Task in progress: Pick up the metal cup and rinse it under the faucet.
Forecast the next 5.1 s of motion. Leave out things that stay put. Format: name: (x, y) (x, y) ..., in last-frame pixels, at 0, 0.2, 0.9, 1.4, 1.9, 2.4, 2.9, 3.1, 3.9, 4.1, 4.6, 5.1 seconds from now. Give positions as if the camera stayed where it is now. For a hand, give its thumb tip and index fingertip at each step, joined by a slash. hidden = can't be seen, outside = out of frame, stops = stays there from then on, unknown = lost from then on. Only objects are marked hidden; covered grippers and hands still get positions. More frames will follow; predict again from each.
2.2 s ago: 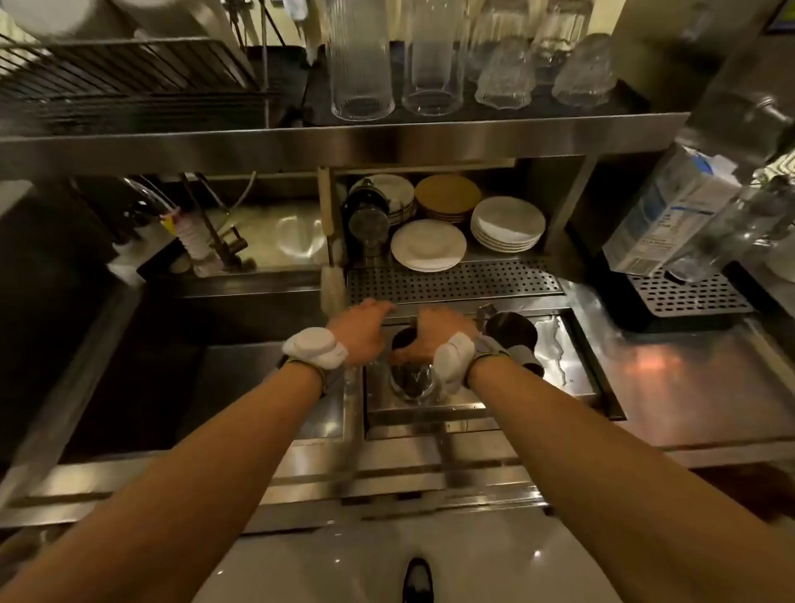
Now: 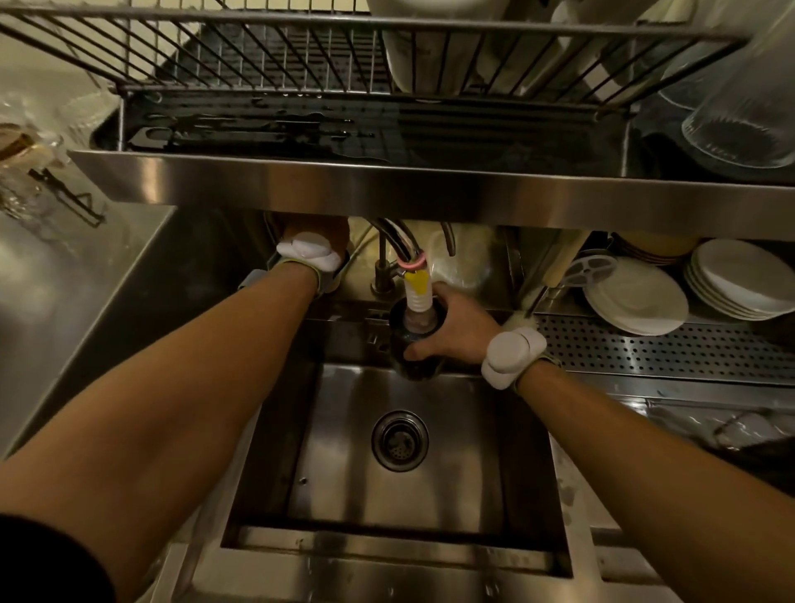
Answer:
stainless steel cup with handle: (416, 342) (415, 337) (420, 352) (412, 349) (410, 348) (404, 347) (405, 342) (409, 336) (410, 340) (422, 341) (425, 351) (417, 361)
right hand: (404, 356)/(412, 296) (402, 350)/(410, 293) (406, 362)/(414, 307) (401, 355)/(406, 302) (402, 355)/(404, 301) (401, 352)/(402, 300) (404, 350)/(404, 297) (405, 349)/(407, 297) (410, 351)/(408, 295) (416, 354)/(412, 297) (421, 359)/(412, 305) (414, 372)/(415, 316)

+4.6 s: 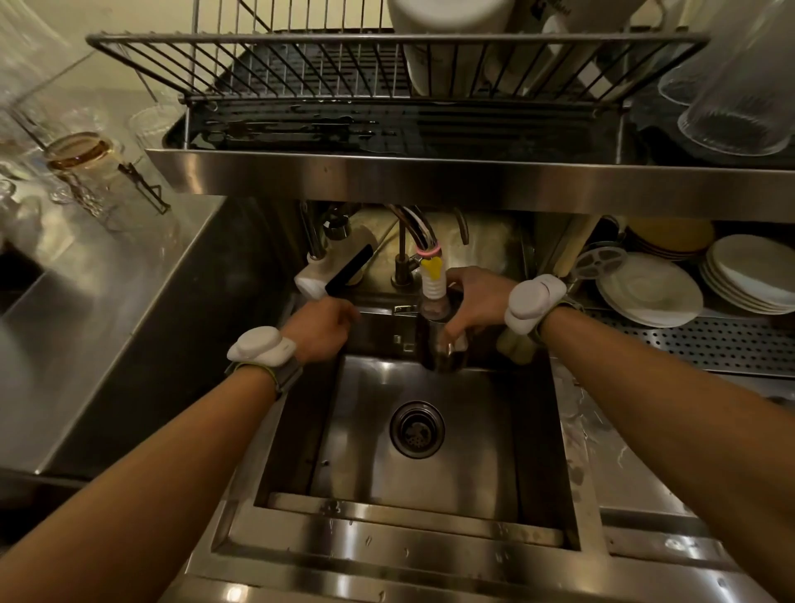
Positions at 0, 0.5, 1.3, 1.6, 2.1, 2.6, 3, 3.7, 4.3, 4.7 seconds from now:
stainless steel cup with handle: (441, 333) (433, 343) (391, 330) (392, 331) (433, 338) (423, 313) (437, 313) (421, 322) (434, 322) (425, 310)
left hand: (345, 322)/(359, 315) (406, 317)/(406, 328) (403, 323)/(397, 315) (399, 319)/(389, 318) (401, 314)/(411, 321) (364, 282)/(366, 304) (361, 286)/(363, 301) (363, 287)/(365, 297) (357, 288)/(357, 301) (357, 288)/(356, 300)
right hand: (438, 340)/(429, 292) (431, 352)/(433, 303) (448, 358)/(455, 316) (447, 355)/(456, 317) (428, 352)/(430, 304) (419, 332)/(419, 289) (428, 325)/(423, 287) (420, 334)/(419, 292) (431, 336)/(425, 297) (427, 326)/(425, 283)

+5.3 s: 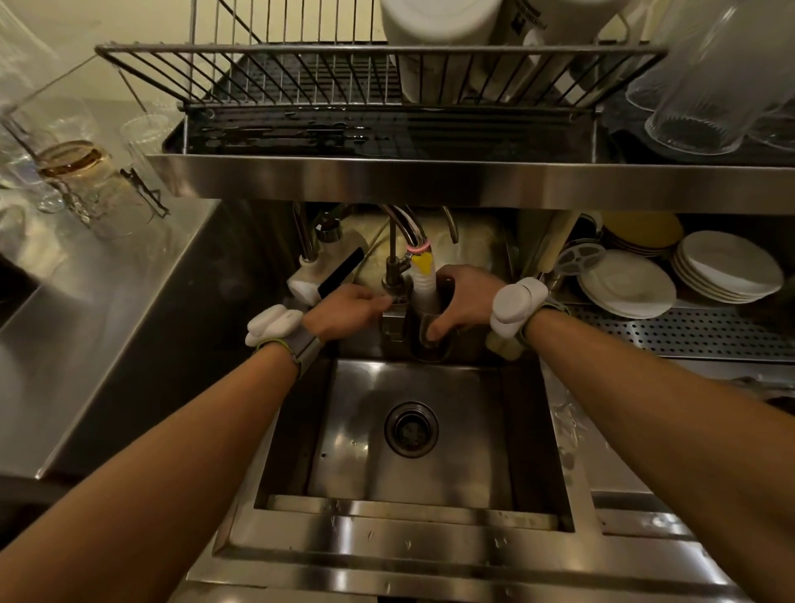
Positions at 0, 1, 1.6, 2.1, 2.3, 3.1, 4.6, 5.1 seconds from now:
stainless steel cup with handle: (429, 323) (383, 323) (386, 337) (421, 304) (429, 315) (435, 317) (427, 330) (367, 335)
left hand: (392, 295)/(393, 313) (391, 310)/(381, 303) (385, 316)/(384, 322) (377, 261)/(386, 283) (357, 261)/(368, 284) (356, 276)/(363, 290) (394, 304)/(397, 319) (382, 307)/(379, 312)
right hand: (426, 336)/(425, 289) (450, 342)/(448, 304) (446, 350)/(446, 304) (416, 319)/(416, 277) (429, 325)/(422, 283) (430, 320)/(427, 281) (426, 340)/(424, 289) (441, 333)/(439, 295)

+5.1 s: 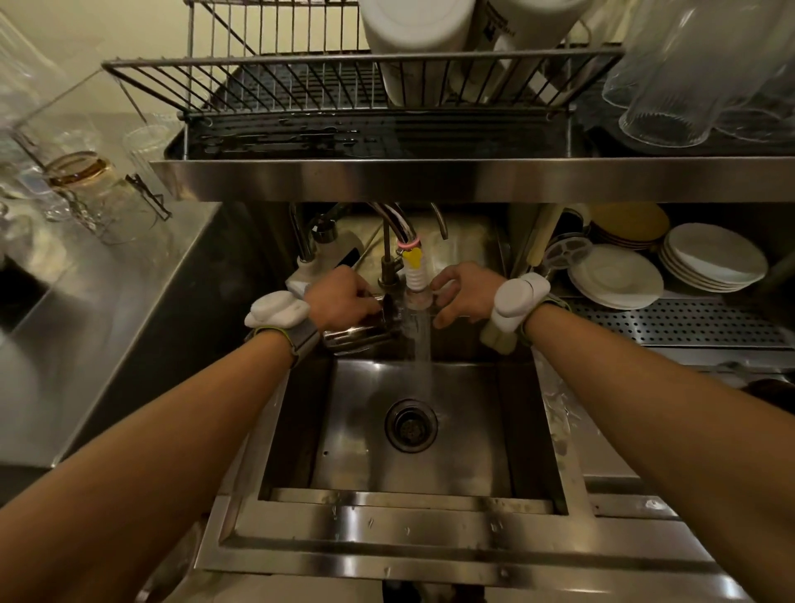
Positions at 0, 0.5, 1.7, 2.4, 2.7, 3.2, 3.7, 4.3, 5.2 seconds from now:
stainless steel cup with handle: (363, 329) (366, 296) (419, 314) (369, 285) (345, 282) (405, 348) (420, 339) (421, 343) (414, 329)
left hand: (376, 301)/(373, 307) (381, 304)/(367, 306) (389, 298)/(400, 303) (384, 306)/(385, 298) (371, 317)/(370, 302) (387, 314)/(391, 337) (385, 307)/(390, 322) (383, 315)/(392, 326) (359, 304)/(365, 316)
right hand: (434, 325)/(431, 289) (436, 331)/(433, 302) (454, 340)/(456, 311) (451, 352)/(454, 324) (457, 364)/(460, 334) (445, 368)/(455, 337) (416, 320)/(427, 340) (405, 335)/(431, 325) (403, 318)/(411, 317)

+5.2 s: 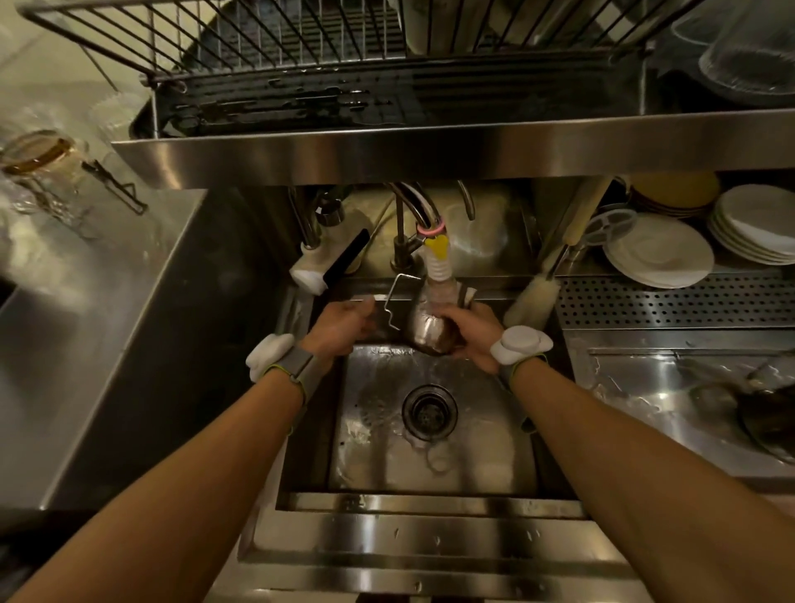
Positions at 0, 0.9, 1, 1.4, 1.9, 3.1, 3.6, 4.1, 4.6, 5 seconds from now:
stainless steel cup with handle: (435, 321) (443, 320) (436, 333) (431, 332) (438, 347) (441, 325) (440, 331) (447, 332) (441, 341) (440, 344)
left hand: (372, 296)/(379, 308) (373, 302)/(380, 319) (373, 302)/(382, 320) (417, 318)/(412, 316) (425, 310)/(426, 345) (417, 306)/(433, 319) (443, 313)/(442, 315) (398, 299)/(421, 321) (430, 326)/(431, 320) (438, 337)/(422, 319)
right hand: (423, 310)/(430, 307) (430, 310)/(437, 312) (423, 320)/(431, 320) (437, 298)/(435, 309) (461, 316)/(450, 339) (463, 298)/(450, 293) (451, 310)/(453, 304) (445, 319)/(440, 325) (442, 323)/(441, 327) (451, 329)/(453, 321)

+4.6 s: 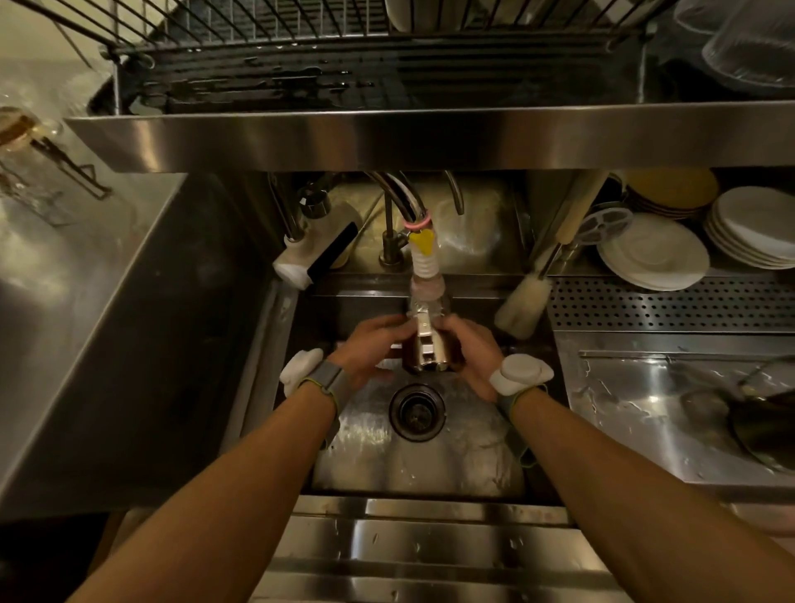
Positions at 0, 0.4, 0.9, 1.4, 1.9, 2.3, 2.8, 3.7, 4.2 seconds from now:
stainless steel cup with handle: (429, 341) (428, 344) (422, 333) (423, 338) (429, 340) (445, 334) (430, 332) (424, 323) (427, 321)
left hand: (417, 324)/(419, 319) (425, 336)/(410, 317) (418, 320)/(419, 313) (427, 310)/(422, 330) (391, 292)/(412, 322) (365, 292)/(387, 321) (431, 323)/(429, 335) (394, 293)/(427, 344) (374, 304)/(377, 335)
right hand: (430, 321)/(429, 325) (439, 328)/(442, 319) (432, 312)/(436, 312) (435, 310)/(427, 324) (465, 284)/(458, 318) (481, 290)/(474, 317) (471, 284)/(462, 320) (409, 357)/(426, 300) (400, 346)/(423, 302)

